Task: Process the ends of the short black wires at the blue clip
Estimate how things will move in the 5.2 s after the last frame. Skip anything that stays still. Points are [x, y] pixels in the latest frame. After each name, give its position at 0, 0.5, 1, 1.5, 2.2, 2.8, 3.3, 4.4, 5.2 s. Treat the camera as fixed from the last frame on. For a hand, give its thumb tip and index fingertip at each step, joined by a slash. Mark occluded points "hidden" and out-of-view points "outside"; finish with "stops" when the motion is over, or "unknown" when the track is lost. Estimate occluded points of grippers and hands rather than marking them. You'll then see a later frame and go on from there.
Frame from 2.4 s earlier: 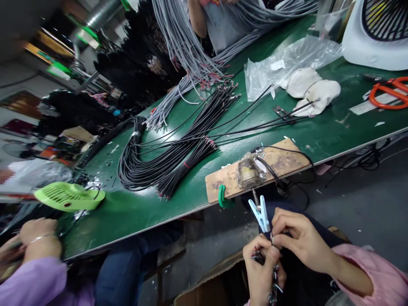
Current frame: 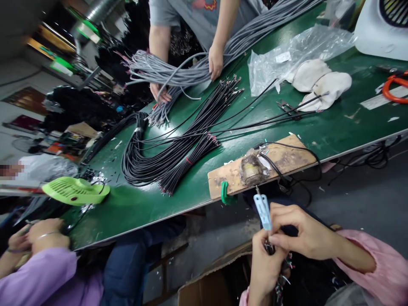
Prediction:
bundle of short black wires: [279, 276] [269, 274] [270, 277] [270, 276] [268, 277] [272, 269] [270, 276] [274, 276] [274, 271]
left hand: [284, 239]/[275, 237] [269, 238]/[273, 251] [271, 239]/[274, 251] [271, 239]/[274, 251] [268, 238]/[273, 249] [276, 246]/[276, 245] [275, 248]/[274, 249] [277, 236]/[282, 254] [273, 237]/[271, 249]
right hand: [269, 238]/[271, 245] [272, 228]/[274, 237] [275, 231]/[278, 239] [274, 229]/[272, 235] [274, 230]/[268, 234] [280, 241]/[282, 245] [266, 198]/[251, 213] [276, 227]/[276, 236] [275, 224]/[276, 233]

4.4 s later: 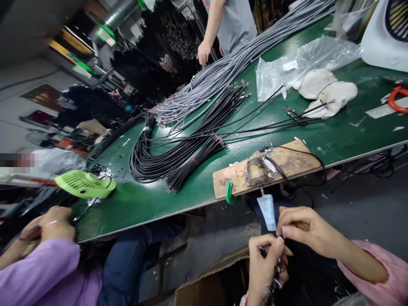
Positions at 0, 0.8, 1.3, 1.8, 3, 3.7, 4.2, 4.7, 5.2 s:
bundle of short black wires: [275, 276] [276, 272] [277, 276] [276, 276] [273, 276] [271, 265] [267, 274] [280, 277] [273, 278]
left hand: [279, 238]/[284, 256] [276, 239]/[273, 250] [278, 239]/[275, 250] [277, 239]/[273, 251] [275, 244]/[276, 248] [275, 236]/[272, 240] [270, 245]/[276, 256] unknown
right hand: [279, 228]/[279, 237] [278, 226]/[279, 235] [282, 231]/[284, 241] [282, 231]/[277, 234] [276, 230]/[276, 238] [266, 199]/[261, 217] [275, 216]/[273, 223] [272, 234]/[275, 244] [278, 231]/[275, 236]

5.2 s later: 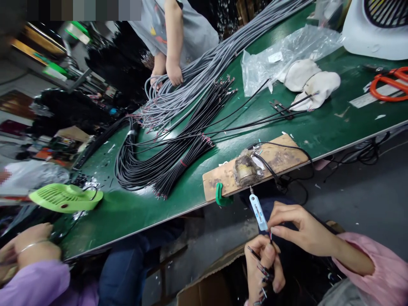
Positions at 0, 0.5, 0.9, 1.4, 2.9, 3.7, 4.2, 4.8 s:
left hand: [266, 244]/[272, 254] [265, 243]/[272, 255] [265, 247]/[275, 259] [266, 242]/[267, 241] [267, 238]/[266, 252] [270, 240]/[267, 253] [267, 239]/[267, 250] [264, 248]/[265, 251]
right hand: [270, 229]/[267, 234] [271, 232]/[274, 241] [268, 232]/[274, 240] [251, 198]/[249, 214] [266, 227]/[265, 233] [270, 232]/[265, 234] [268, 233]/[263, 230] [263, 201]/[253, 216]

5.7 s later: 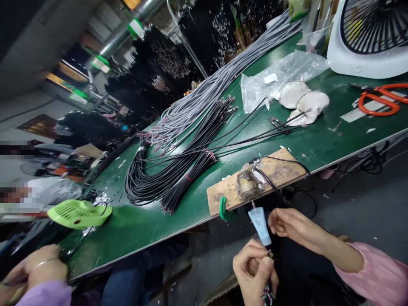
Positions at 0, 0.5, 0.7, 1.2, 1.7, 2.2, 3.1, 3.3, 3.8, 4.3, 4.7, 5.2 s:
bundle of short black wires: [268, 292] [278, 294] [275, 297] [288, 264] [289, 266] [304, 260] [256, 281] [255, 278] [256, 285] [259, 281] [247, 280] [245, 268]
left hand: [267, 258]/[269, 258] outside outside outside/[250, 287] outside/[251, 297] outside/[247, 295] [278, 271]/[262, 265] [276, 269]/[263, 266] [279, 271]/[268, 277] [281, 271]/[271, 270] [276, 265]/[272, 268] [271, 250]/[268, 253]
right hand: [277, 211]/[272, 229] [276, 268]/[271, 272] [273, 265]/[272, 264] [294, 228]/[295, 231] [297, 226]/[294, 229] [299, 253]/[297, 244] [279, 269]/[274, 270] [279, 257]/[274, 261] [280, 261]/[280, 273] [277, 266]/[282, 280] [267, 224]/[272, 237] [254, 210]/[255, 229]

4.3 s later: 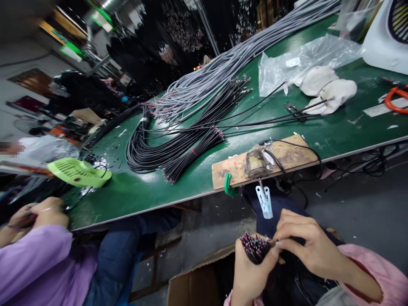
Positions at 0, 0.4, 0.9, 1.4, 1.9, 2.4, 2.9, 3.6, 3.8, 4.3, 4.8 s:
bundle of short black wires: [255, 249] [245, 246] [245, 236] [249, 244] [258, 240] [255, 241] [255, 237] [248, 242] [243, 241] [245, 233] [259, 239]
left hand: [276, 244]/[266, 243] [274, 237]/[270, 240] [272, 224]/[268, 226] [275, 237]/[274, 242] [281, 242]/[268, 237] [275, 241]/[267, 239] [276, 239]/[269, 238] [275, 238]/[270, 238] [270, 232]/[266, 233] [269, 227]/[268, 229] [276, 234]/[268, 234]
right hand: [274, 238]/[277, 251] [272, 201]/[272, 215] [262, 186]/[258, 205] [271, 210]/[271, 217] [275, 227]/[263, 231] [275, 222]/[276, 231] [276, 228]/[275, 238] [270, 196]/[272, 210] [259, 188]/[260, 204] [274, 185]/[266, 202] [272, 224]/[274, 232]

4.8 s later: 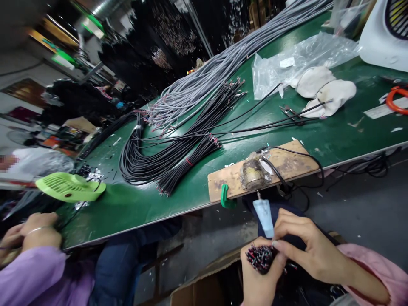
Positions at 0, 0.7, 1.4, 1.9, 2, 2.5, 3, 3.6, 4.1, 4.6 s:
bundle of short black wires: [260, 258] [252, 257] [255, 257] [264, 261] [267, 266] [255, 261] [248, 257] [243, 271] [245, 252] [256, 256]
left hand: [279, 251]/[270, 249] [267, 244]/[260, 244] [271, 244]/[266, 245] [282, 255]/[275, 255] [289, 266]/[279, 262] [275, 259]/[271, 258] [266, 255]/[266, 257] [272, 261]/[269, 261] [272, 242]/[270, 245] [279, 250]/[275, 252]
right hand: [273, 242]/[277, 251] [286, 244]/[282, 243] [279, 239]/[274, 241] [288, 248]/[288, 255] [292, 261]/[292, 264] [282, 254]/[272, 254] [278, 243]/[271, 245] [267, 207]/[260, 219] [266, 196]/[259, 218] [280, 240]/[287, 251]

